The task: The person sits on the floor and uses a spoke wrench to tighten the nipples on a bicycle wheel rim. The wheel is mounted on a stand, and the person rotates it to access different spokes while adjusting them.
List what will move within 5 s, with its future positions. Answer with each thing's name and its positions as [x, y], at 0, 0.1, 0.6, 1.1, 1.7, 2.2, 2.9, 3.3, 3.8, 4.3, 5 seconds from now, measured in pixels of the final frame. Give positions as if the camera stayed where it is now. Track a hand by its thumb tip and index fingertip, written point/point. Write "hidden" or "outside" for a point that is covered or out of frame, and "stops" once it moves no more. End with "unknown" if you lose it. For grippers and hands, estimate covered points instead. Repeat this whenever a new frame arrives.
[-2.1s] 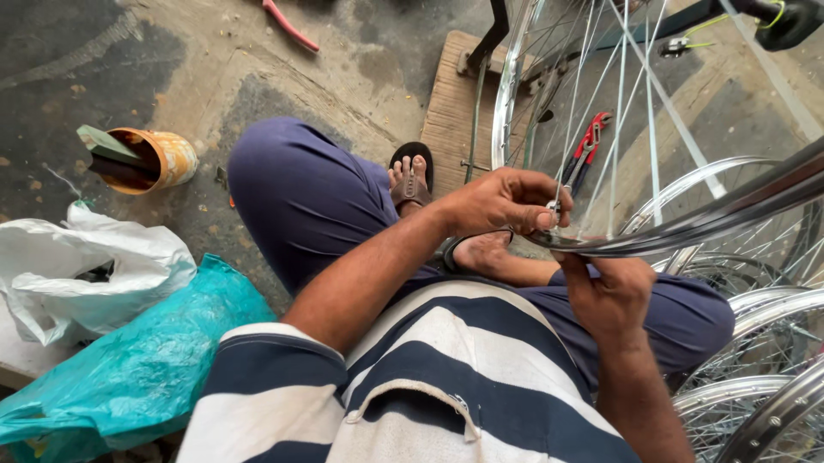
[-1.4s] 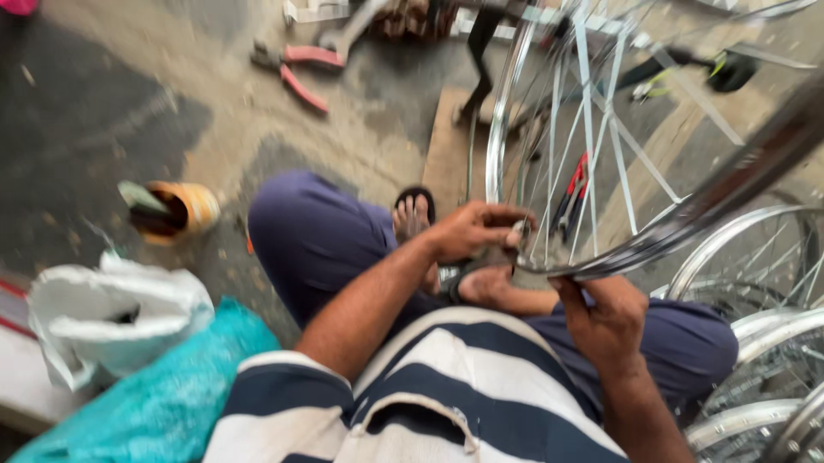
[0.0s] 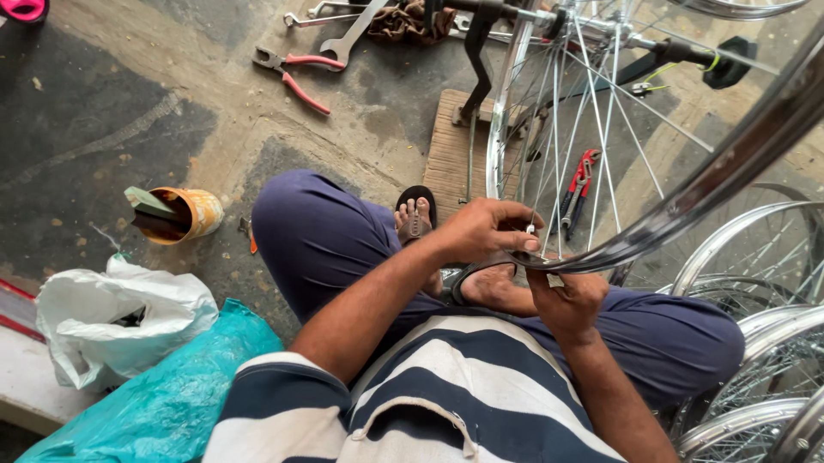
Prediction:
chrome spoked bicycle wheel: [631, 109] [625, 109] [608, 136] [631, 106] [598, 94] [596, 152] [605, 175] [607, 176] [604, 175] [604, 168] [603, 159]
small round metal spoke wrench: [530, 230] [526, 219] [517, 224] [537, 236] [497, 218] hidden hidden hidden hidden hidden [518, 205]
left hand: [532, 243]/[541, 223] [527, 225]/[534, 205] [516, 226]/[529, 210] [549, 247]/[554, 219] [523, 206]/[523, 191] [503, 252]/[513, 237] [497, 259]/[501, 237] [499, 258]/[501, 238] [500, 259]/[501, 239] [512, 266]/[509, 247] [519, 177]/[518, 170]
right hand: [530, 260]/[540, 255] [533, 259]/[543, 254] [546, 257]/[560, 252] [570, 269]/[588, 261] [498, 228]/[496, 204] [574, 218]/[570, 210] [524, 212]/[515, 217] [525, 208]/[514, 217] [526, 207]/[515, 213] [531, 211]/[527, 206] [513, 202]/[507, 196]

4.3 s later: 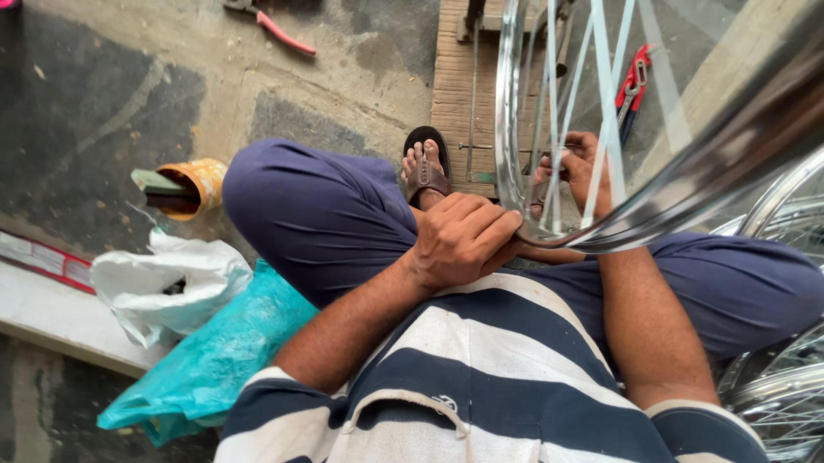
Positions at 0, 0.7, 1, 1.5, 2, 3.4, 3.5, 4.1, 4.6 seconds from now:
chrome spoked bicycle wheel: [637, 103] [646, 78] [661, 72] outside [670, 13] outside outside [665, 30] [665, 54]
small round metal spoke wrench: hidden [539, 148] [539, 157] [545, 162] [552, 168] [547, 183] [538, 171] [567, 159] [537, 172]
left hand: [521, 237]/[515, 216] [536, 115]/[535, 105] [536, 131]/[532, 121] [539, 155]/[527, 134] [549, 183]/[556, 154] [542, 186]/[569, 156] [535, 183]/[560, 157] [538, 125]/[539, 111] [548, 145]/[551, 127]
right hand: [563, 146]/[559, 139] [531, 147]/[526, 138] [528, 161]/[526, 146] [528, 189]/[528, 169] [547, 206]/[554, 205] [573, 214]/[583, 203] [573, 212]/[582, 192] [565, 163]/[566, 134] [537, 182]/[548, 153]

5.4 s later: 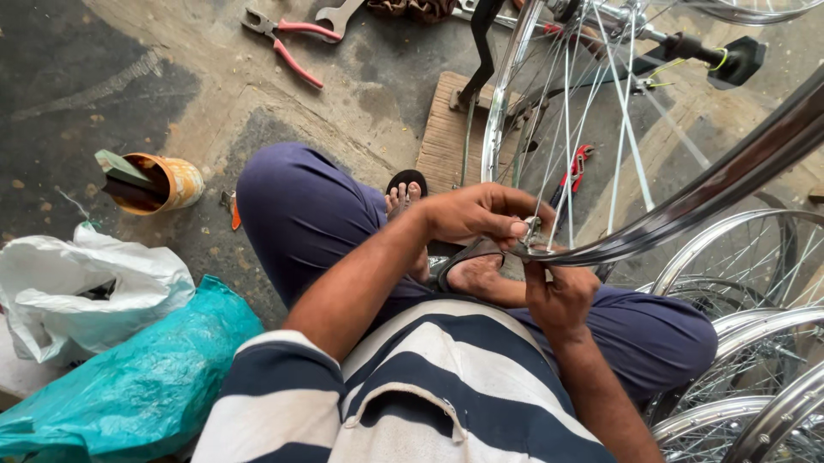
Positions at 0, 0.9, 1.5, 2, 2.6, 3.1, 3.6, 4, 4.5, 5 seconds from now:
chrome spoked bicycle wheel: [631, 103] [623, 135] [653, 73] [643, 44] [610, 73] [614, 125] [618, 135] [613, 123] [618, 128] [633, 54]
small round metal spoke wrench: [529, 229] [521, 204] [513, 209] [515, 223] [512, 229] [515, 226] [519, 223] [522, 220] [507, 198] [508, 202]
left hand: [531, 233]/[549, 218] [526, 216]/[527, 193] [529, 215]/[513, 193] [516, 227]/[518, 208] [509, 186]/[509, 178] [515, 186]/[517, 177] [527, 210]/[515, 190] [521, 233]/[537, 213] [511, 210]/[514, 188] [524, 210]/[503, 182]
right hand: [526, 254]/[532, 249] [538, 248]/[545, 243] [530, 250]/[537, 248] [547, 222]/[537, 205] [519, 209]/[519, 190] [507, 217]/[509, 199] [508, 238]/[518, 224] [516, 246]/[525, 247] [526, 243]/[534, 236] [530, 246]/[539, 231]

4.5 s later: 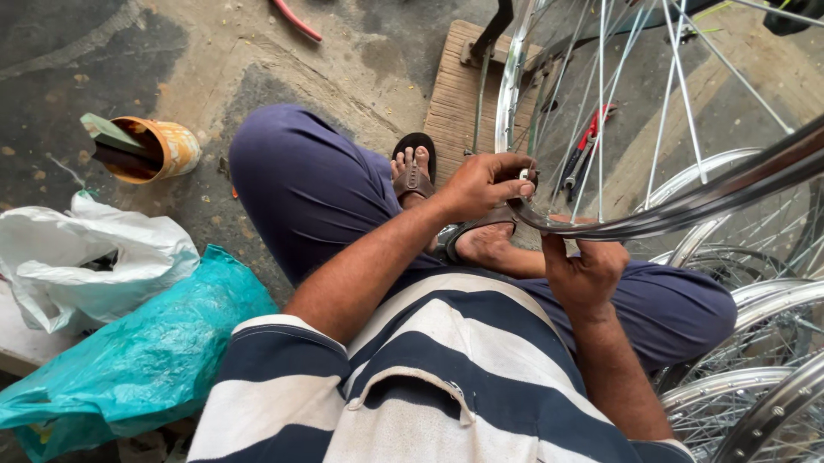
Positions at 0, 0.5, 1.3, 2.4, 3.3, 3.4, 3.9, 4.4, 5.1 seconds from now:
chrome spoked bicycle wheel: [650, 96] [670, 8] outside [637, 100] [653, 140] [651, 139] [637, 131] [642, 127] [651, 76]
small round metal spoke wrench: [524, 176] [525, 180] hidden hidden hidden hidden [536, 192] [534, 195] [533, 201]
left hand: [528, 189]/[532, 164] [543, 189]/[520, 158] [499, 169]/[507, 143] [506, 219]/[508, 212] [525, 236]/[528, 219] [526, 240]/[528, 220] [528, 158]/[525, 144] [543, 160]/[543, 150] [538, 207]/[542, 192]
right hand: [545, 225]/[553, 218] [549, 230]/[559, 213] [503, 166]/[504, 158] [578, 176]/[571, 172] [555, 180]/[545, 178] [555, 186]/[552, 177] [543, 186]/[541, 171] [535, 185]/[540, 173] [530, 231]/[536, 226]

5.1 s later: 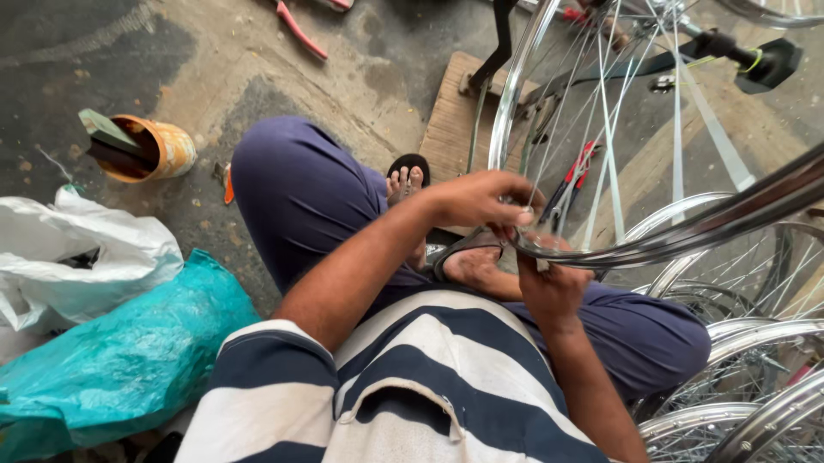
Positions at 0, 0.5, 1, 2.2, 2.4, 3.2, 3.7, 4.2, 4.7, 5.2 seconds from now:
chrome spoked bicycle wheel: [644, 109] [646, 118] [647, 128] [647, 97] [659, 70] [645, 115] [642, 120] [645, 111] [644, 129] [642, 130]
small round metal spoke wrench: [525, 213] [533, 213] [530, 225] [535, 206] [536, 203] [522, 193] [534, 200] [549, 214] [528, 207] [522, 201]
left hand: [531, 220]/[533, 206] [547, 227]/[538, 203] [532, 205]/[529, 187] [532, 200]/[521, 181] [540, 213]/[542, 191] [525, 202]/[532, 182] [545, 214]/[536, 197] [546, 215]/[558, 204] [527, 192]/[526, 169] [533, 170]/[535, 155]
right hand: [520, 243]/[526, 238] [525, 240]/[535, 241] [542, 229]/[542, 203] [509, 227]/[512, 217] [522, 230]/[528, 229] [543, 238]/[552, 234] [542, 239]/[551, 235] [554, 246]/[563, 238] [538, 206]/[538, 195] [531, 191]/[531, 175]

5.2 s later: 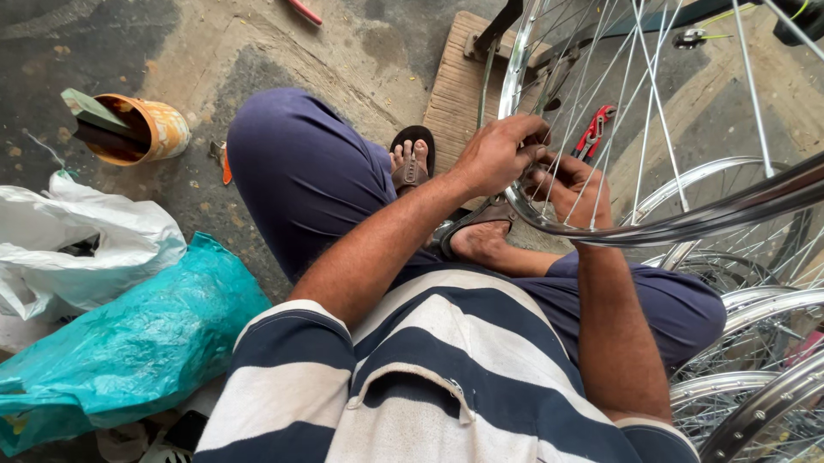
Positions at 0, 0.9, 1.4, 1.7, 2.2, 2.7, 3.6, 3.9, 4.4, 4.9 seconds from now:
chrome spoked bicycle wheel: [657, 103] [642, 147] [656, 86] [664, 28] [687, 30] [657, 89] [656, 100] [682, 54] [673, 2] outside
small round metal spoke wrench: [529, 183] [532, 185] [541, 193] [536, 176] [521, 184] [528, 176] [526, 186] [537, 186] [520, 186] [511, 174]
left hand: [541, 149]/[542, 134] [542, 166]/[540, 153] [541, 186]/[533, 160] [539, 193]/[543, 172] [527, 146]/[515, 150] [532, 140]/[531, 128] [530, 169]/[517, 150] [534, 183]/[533, 172] [537, 194]/[522, 171] [515, 184]/[519, 159]
right hand: [538, 172]/[538, 155] [541, 180]/[536, 167] [518, 208]/[528, 194] [525, 213]/[533, 210] [523, 197]/[529, 177] [541, 173]/[542, 155] [521, 199]/[528, 183] [523, 215]/[528, 216] [524, 219]/[532, 216] [540, 190]/[535, 181]

